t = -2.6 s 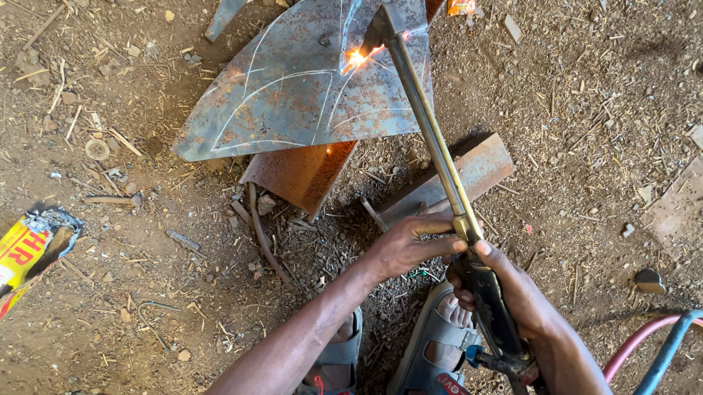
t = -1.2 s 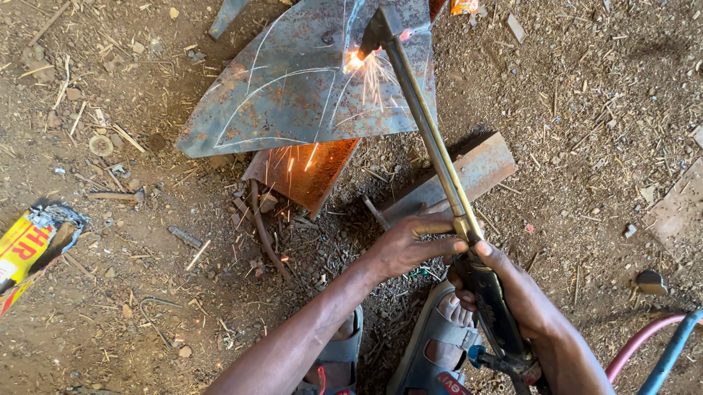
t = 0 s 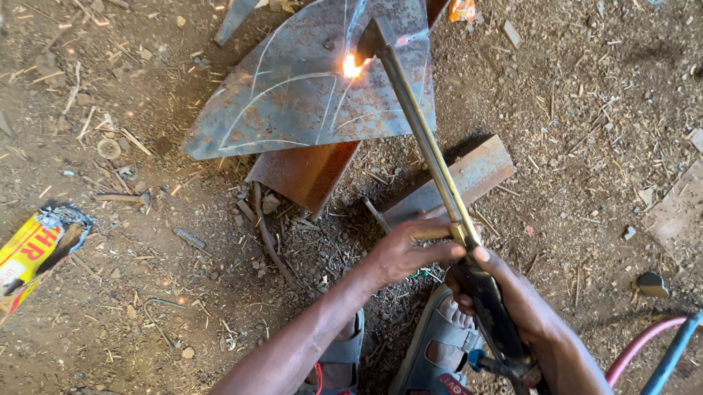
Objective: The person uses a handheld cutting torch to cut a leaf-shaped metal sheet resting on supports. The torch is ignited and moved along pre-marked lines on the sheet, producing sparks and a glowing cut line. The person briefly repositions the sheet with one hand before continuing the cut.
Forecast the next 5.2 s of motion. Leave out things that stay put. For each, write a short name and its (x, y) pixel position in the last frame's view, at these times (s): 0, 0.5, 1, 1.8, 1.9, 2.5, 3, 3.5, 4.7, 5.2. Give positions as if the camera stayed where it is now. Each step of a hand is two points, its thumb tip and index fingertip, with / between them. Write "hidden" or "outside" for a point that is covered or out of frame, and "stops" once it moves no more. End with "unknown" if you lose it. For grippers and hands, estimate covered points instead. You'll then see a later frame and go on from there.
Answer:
brass cutting torch: (455, 203) (461, 216) (552, 214) (528, 214) (527, 219) (570, 208) (564, 200) (572, 216) (531, 238) (517, 242)
leaf-shaped metal sheet with chalk lines: (330, 82) (330, 82) (370, 56) (329, 59) (346, 82) (264, 100) outside (265, 85) (324, 102) (330, 113)
left hand: (456, 258)/(467, 243) (466, 262)/(474, 249) (260, 120)/(264, 108) (214, 71)/(239, 113) (230, 100)/(254, 144) (139, 146)/(139, 182) (26, 33)/(47, 98) (137, 101)/(132, 136) (214, 123)/(221, 163) (218, 115)/(223, 153)
right hand: (487, 250)/(456, 275) (469, 282)/(463, 267) (503, 293)/(503, 259) (488, 280)/(486, 255) (489, 278)/(488, 253) (505, 275)/(502, 253) (514, 273)/(510, 251) (516, 276)/(504, 247) (502, 311)/(489, 290) (504, 314)/(492, 301)

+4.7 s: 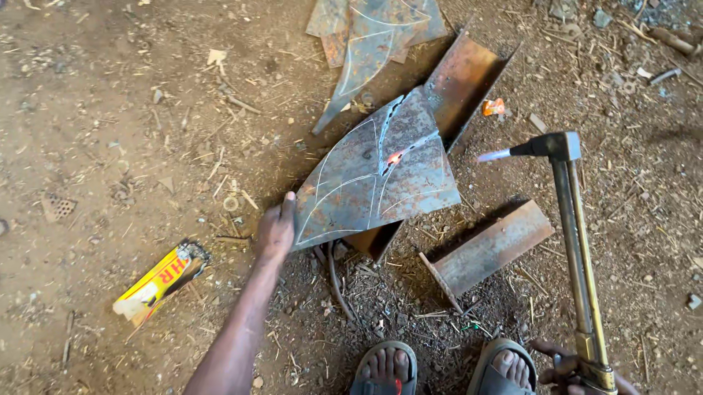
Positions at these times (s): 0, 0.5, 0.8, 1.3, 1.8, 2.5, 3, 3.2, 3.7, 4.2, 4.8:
brass cutting torch: (587, 296) (567, 297) (547, 280) (509, 250) (473, 266) (495, 242) (489, 264) stops
left hand: (291, 193)/(292, 224) (293, 188)/(294, 217) (292, 184)/(293, 215) (300, 175)/(297, 197) (473, 282)/(469, 264) (497, 263)/(479, 233) (496, 288)/(498, 278) (502, 291)/(502, 281) stops
right hand: (568, 380)/(550, 355) (565, 376)/(552, 364) (549, 369)/(541, 351) (520, 325)/(521, 316) (503, 322)/(500, 328) (535, 279)/(536, 307) (543, 306)/(536, 335) (543, 307)/(537, 336) (540, 308)/(538, 343) (540, 308)/(544, 344) (538, 307)/(538, 348)

